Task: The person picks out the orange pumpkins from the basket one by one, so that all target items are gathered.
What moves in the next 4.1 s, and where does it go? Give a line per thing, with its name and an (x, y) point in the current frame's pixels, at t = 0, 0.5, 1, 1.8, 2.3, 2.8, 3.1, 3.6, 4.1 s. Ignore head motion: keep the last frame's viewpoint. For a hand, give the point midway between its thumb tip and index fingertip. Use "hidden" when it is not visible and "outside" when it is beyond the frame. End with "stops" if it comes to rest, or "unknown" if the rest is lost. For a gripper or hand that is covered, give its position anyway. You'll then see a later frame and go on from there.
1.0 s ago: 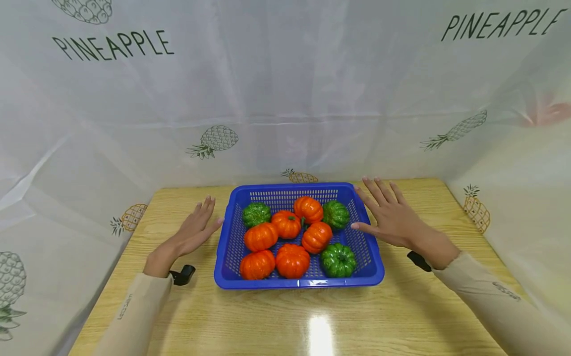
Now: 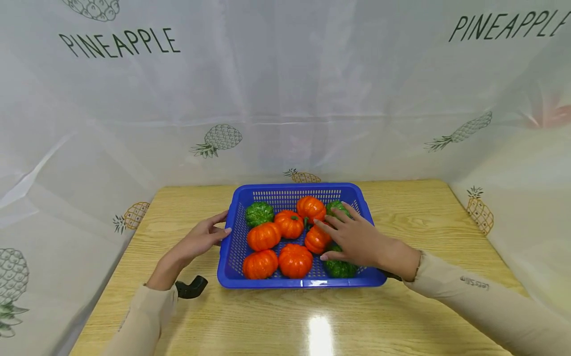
small orange pumpkin: (318, 239) (317, 240) (317, 241) (318, 235) (331, 223) (359, 203) (376, 198) (390, 196) (390, 202)
right hand: (320, 242) (321, 244) (315, 241) (320, 235) (337, 224) (369, 206) (387, 200) (399, 197) (400, 203)

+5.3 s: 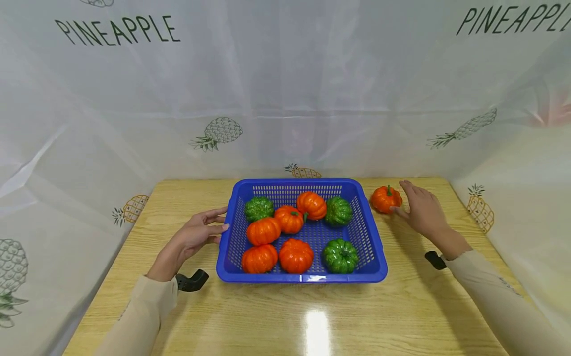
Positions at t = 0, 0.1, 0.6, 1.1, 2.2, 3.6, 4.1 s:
small orange pumpkin: (311, 206) (311, 206) (311, 206) (311, 206) (311, 205) (383, 196) (410, 196)
right hand: (400, 197) (400, 193) (344, 201) (312, 214) (312, 209) (394, 195) (419, 197)

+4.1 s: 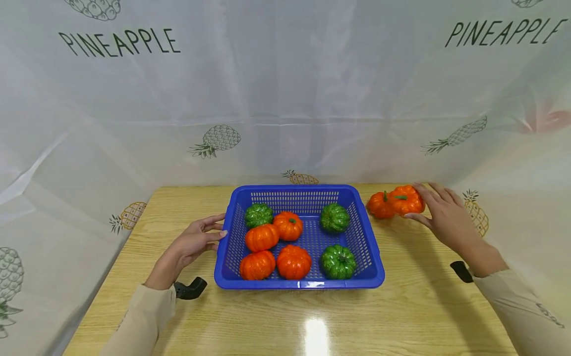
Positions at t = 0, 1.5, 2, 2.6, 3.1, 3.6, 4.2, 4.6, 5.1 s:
right hand: (415, 202) (423, 204) (423, 206) (414, 196) (357, 204) (315, 218) (296, 226) (293, 228) (291, 228)

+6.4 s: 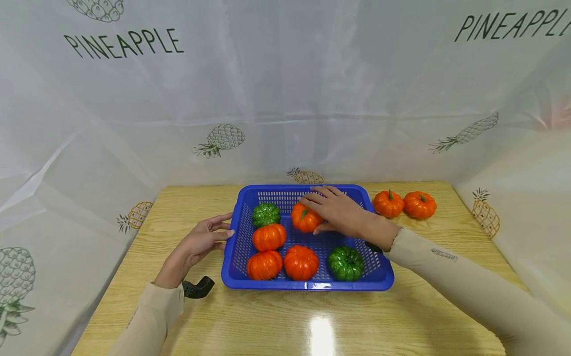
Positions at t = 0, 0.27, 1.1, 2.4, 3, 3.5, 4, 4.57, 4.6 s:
small orange pumpkin: (308, 217) (320, 208) (381, 200) (404, 226) (399, 233) stops
right hand: (308, 219) (321, 212) (387, 203) (410, 231) (404, 237) (404, 235) (409, 232) (362, 216) (358, 217)

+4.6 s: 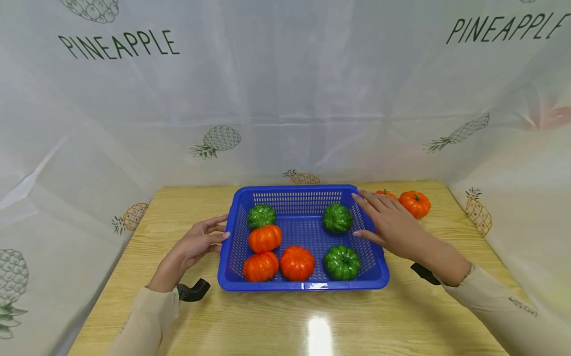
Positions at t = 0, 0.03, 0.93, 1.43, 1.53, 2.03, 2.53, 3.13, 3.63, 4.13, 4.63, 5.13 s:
small orange pumpkin: (265, 238) (265, 238) (265, 238) (264, 240) (264, 239) (273, 230) (301, 217) (345, 211) (387, 206) (418, 211) (431, 221) (432, 227)
right hand: (358, 216) (353, 216) (280, 231) (267, 236) (266, 236) (274, 229) (306, 216) (355, 212) (400, 210) (428, 215) (444, 223) (443, 229)

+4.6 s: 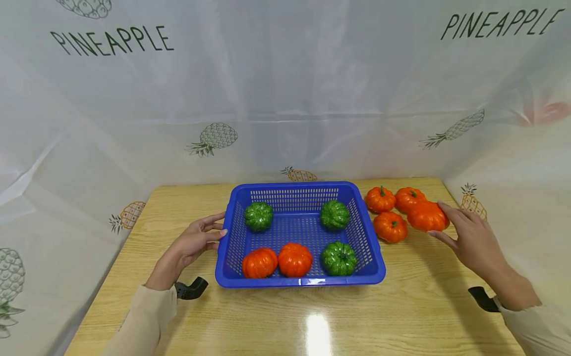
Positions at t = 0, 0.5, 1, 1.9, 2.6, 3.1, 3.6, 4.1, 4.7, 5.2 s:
right hand: (440, 219) (439, 225) (434, 224) (435, 227) (437, 230) (432, 228) (425, 218) (358, 222) (309, 243) (297, 257)

